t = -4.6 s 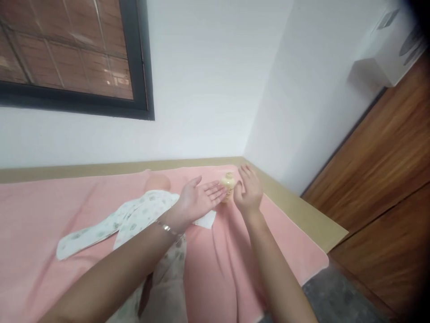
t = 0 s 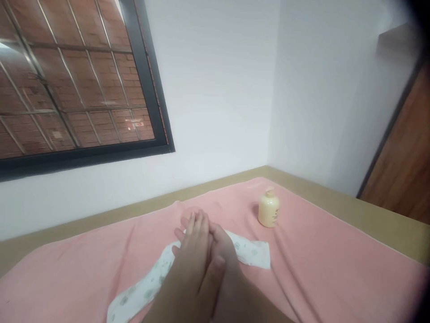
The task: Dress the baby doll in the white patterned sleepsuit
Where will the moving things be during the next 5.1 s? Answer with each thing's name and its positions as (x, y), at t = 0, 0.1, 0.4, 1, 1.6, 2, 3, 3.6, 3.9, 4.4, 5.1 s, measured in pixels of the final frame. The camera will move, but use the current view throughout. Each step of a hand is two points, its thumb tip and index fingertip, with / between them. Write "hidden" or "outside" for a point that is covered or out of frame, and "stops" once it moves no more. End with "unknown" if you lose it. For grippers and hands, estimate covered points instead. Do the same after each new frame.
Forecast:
baby doll in white patterned sleepsuit: (191, 283) (191, 283) (191, 283) (191, 283) (191, 283) (191, 283) (191, 283) (191, 283) (191, 283) (191, 283) (209, 307)
left hand: (206, 252)/(204, 219) (210, 250)/(205, 217) (198, 227)/(184, 205) unknown
right hand: (202, 210)/(182, 213) (205, 212)/(183, 218) (203, 221)/(181, 225) (204, 221)/(194, 216) (194, 256)/(186, 235) (191, 268)/(188, 237) (190, 269)/(183, 240) (194, 260)/(196, 230) (191, 257)/(191, 229) (193, 253)/(201, 229) (202, 235)/(205, 235)

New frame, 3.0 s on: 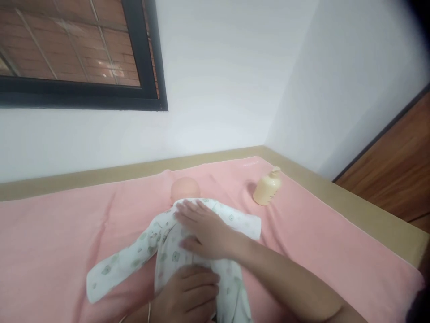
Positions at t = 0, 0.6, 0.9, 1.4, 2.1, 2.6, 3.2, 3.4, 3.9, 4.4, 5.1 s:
baby doll in white patterned sleepsuit: (196, 258) (196, 258) (196, 258) (196, 258) (199, 278) (195, 280) (203, 278) (203, 277) (203, 274) (202, 267) (204, 270)
left hand: outside/(221, 318) outside/(222, 320) outside/(223, 316) (213, 314)/(223, 303) (182, 216)/(177, 219) (183, 209)/(179, 214) (184, 209)/(182, 211) (185, 207)/(183, 214) stops
right hand: (182, 246)/(175, 216) (187, 237)/(190, 205) (184, 234)/(184, 203) (185, 228)/(194, 203) (196, 211)/(198, 209) (188, 201)/(193, 204) (192, 206)/(200, 205) (194, 202)/(202, 206) (190, 204)/(200, 206) (195, 202)/(200, 206) (196, 203)/(203, 204)

